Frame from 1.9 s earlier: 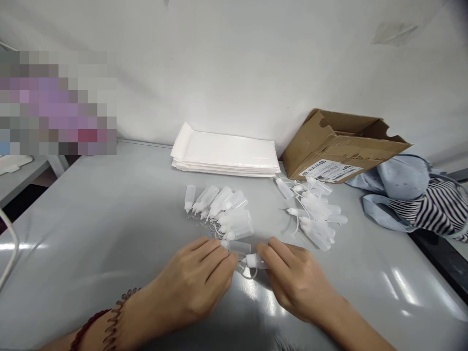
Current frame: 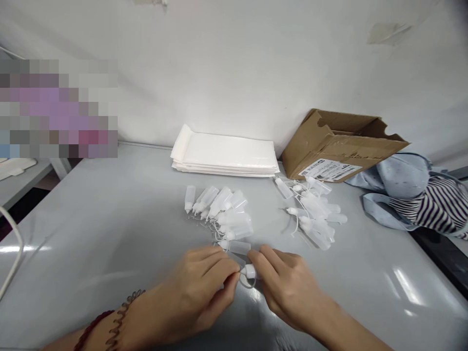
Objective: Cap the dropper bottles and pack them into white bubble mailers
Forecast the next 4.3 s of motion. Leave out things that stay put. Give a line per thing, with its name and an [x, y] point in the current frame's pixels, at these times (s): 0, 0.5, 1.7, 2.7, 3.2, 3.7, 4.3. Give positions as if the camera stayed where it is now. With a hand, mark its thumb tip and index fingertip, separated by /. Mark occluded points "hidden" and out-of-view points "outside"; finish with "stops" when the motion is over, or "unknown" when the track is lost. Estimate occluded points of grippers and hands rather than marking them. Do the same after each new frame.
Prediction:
translucent dropper bottle with tethered cap: [256, 272] [258, 268] [234, 263] stops
translucent dropper bottle with tethered cap: hidden hidden hidden hidden hidden [310, 228] [265, 300]
left hand: [234, 271]/[245, 277] [236, 271]/[243, 275] [209, 220]/[212, 214] [210, 224]/[215, 217] [207, 222]/[213, 215] [215, 236]/[222, 230] [227, 262]/[236, 231]
right hand: [269, 269]/[249, 266] [269, 265]/[251, 265] [311, 213]/[305, 210] [316, 227]/[329, 230] [317, 232]/[322, 229] [304, 231]/[306, 225] [260, 312]/[258, 304]

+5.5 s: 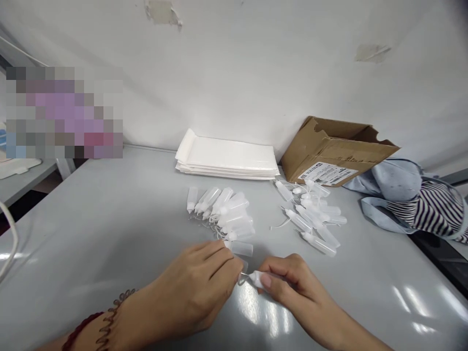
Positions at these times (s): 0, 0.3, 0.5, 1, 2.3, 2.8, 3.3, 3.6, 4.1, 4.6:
translucent dropper bottle with tethered cap: [266, 281] [266, 278] [265, 277] [264, 283] [270, 281] [270, 284] [270, 283] [269, 284] [245, 247] [242, 263]
left hand: [228, 270]/[238, 282] [227, 271]/[234, 284] [224, 268]/[228, 287] [227, 283]/[226, 295] [236, 272]/[251, 278] [238, 276]/[254, 278] [238, 270]/[246, 283] [237, 273]/[247, 287] [220, 247]/[226, 257] [212, 236]/[221, 235]
right hand: [257, 271]/[269, 302] [256, 271]/[270, 298] [256, 271]/[274, 295] [253, 279]/[279, 294] [259, 281]/[260, 283] [260, 283]/[259, 283] [261, 284]/[261, 283] [261, 285]/[258, 283] [299, 212]/[300, 214] [312, 194]/[308, 195]

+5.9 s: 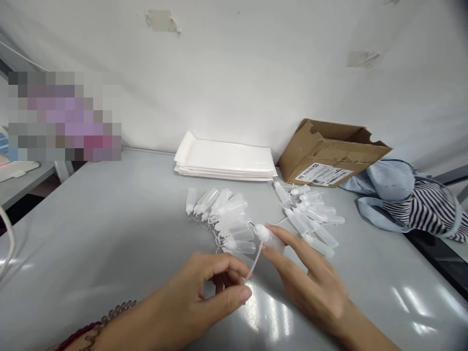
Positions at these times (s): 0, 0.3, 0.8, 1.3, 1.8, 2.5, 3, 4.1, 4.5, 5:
translucent dropper bottle with tethered cap: [273, 241] [272, 238] [263, 244] [261, 246] [262, 249] [263, 250] [265, 251] [261, 256] [265, 253] [257, 251]
left hand: [247, 289]/[248, 294] [236, 264]/[233, 281] [227, 251]/[234, 253] [227, 253]/[237, 252] [228, 256]/[240, 255] [227, 258]/[239, 253] [227, 255]/[237, 257] [229, 262]/[240, 267] [227, 254]/[235, 238] [226, 252]/[234, 256]
right hand: [285, 256]/[263, 252] [278, 247]/[270, 235] [285, 252]/[261, 242] [284, 254]/[259, 244] [285, 259]/[259, 249] [285, 266]/[258, 251] [286, 265]/[261, 251] [278, 270]/[256, 255] [286, 274]/[261, 252] [282, 272]/[254, 254]

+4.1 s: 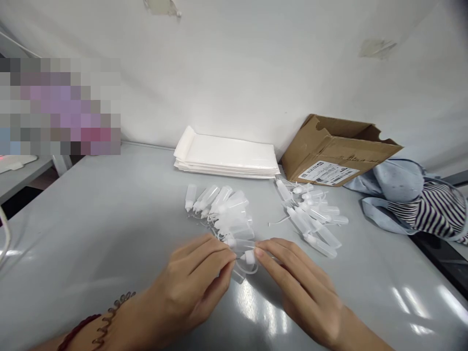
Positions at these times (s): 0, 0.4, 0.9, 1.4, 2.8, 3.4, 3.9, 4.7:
translucent dropper bottle with tethered cap: [263, 257] [266, 254] [258, 252] [250, 242] stops
translucent dropper bottle with tethered cap: [299, 220] [299, 220] [299, 220] [298, 218] [284, 231] [279, 243] [268, 250] [267, 252]
left hand: [229, 262]/[240, 267] [227, 253]/[235, 238] [226, 252]/[234, 256] [219, 245]/[226, 242] [228, 256]/[237, 238] [226, 248]/[234, 253] [224, 248]/[238, 243] [226, 250]/[240, 248]
right hand: [279, 271]/[257, 255] [288, 276]/[262, 253] [283, 273]/[254, 254] [285, 214]/[285, 199] [287, 235]/[294, 239] [286, 245]/[272, 239] [271, 255]/[259, 249] [273, 253]/[257, 250]

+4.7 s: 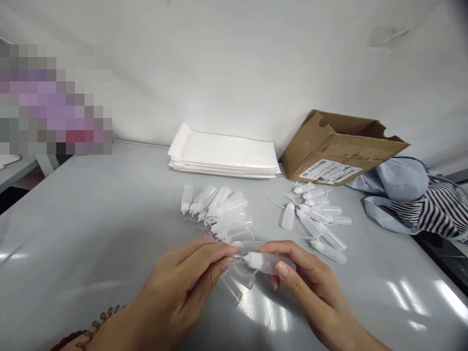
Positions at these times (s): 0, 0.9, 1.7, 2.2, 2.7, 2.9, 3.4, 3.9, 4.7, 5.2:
left hand: [224, 258]/[239, 257] [223, 261]/[241, 258] [226, 267]/[244, 269] [227, 263]/[239, 255] [225, 265]/[240, 268] [226, 267]/[239, 270] [228, 264]/[239, 264] [227, 264]/[239, 271] [225, 269]/[239, 272] [224, 258]/[233, 255]
right hand: [275, 261]/[258, 257] [272, 261]/[256, 258] [274, 271]/[258, 260] [276, 269]/[259, 256] [275, 271]/[257, 258] [273, 271]/[255, 259] [272, 269]/[255, 256] [273, 268]/[256, 255] [268, 272]/[250, 259] [268, 272]/[249, 254]

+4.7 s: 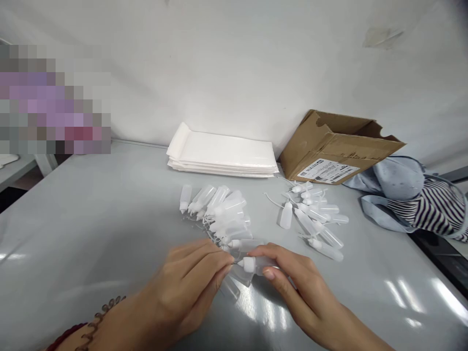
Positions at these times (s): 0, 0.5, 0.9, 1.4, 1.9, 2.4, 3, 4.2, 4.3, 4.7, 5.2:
translucent dropper bottle with tethered cap: [263, 265] [261, 260] [257, 251] [246, 238] stops
translucent dropper bottle with tethered cap: [286, 215] [286, 215] [286, 215] [286, 216] [286, 221] [286, 217] [272, 241] [264, 260] stops
left hand: [223, 266]/[237, 269] [222, 256]/[231, 253] [221, 255]/[229, 260] [217, 241]/[202, 264] [217, 245]/[207, 264] [217, 245]/[207, 265] [229, 266]/[234, 270] [221, 247]/[226, 252] stops
right hand: [265, 269]/[248, 256] [265, 269]/[247, 251] [272, 251]/[261, 238] [283, 218]/[283, 213] [283, 226]/[285, 219] [284, 222]/[286, 221] [282, 242]/[274, 230] [267, 262]/[261, 244] [268, 262]/[261, 244] [269, 263]/[262, 246] [268, 266]/[261, 247]

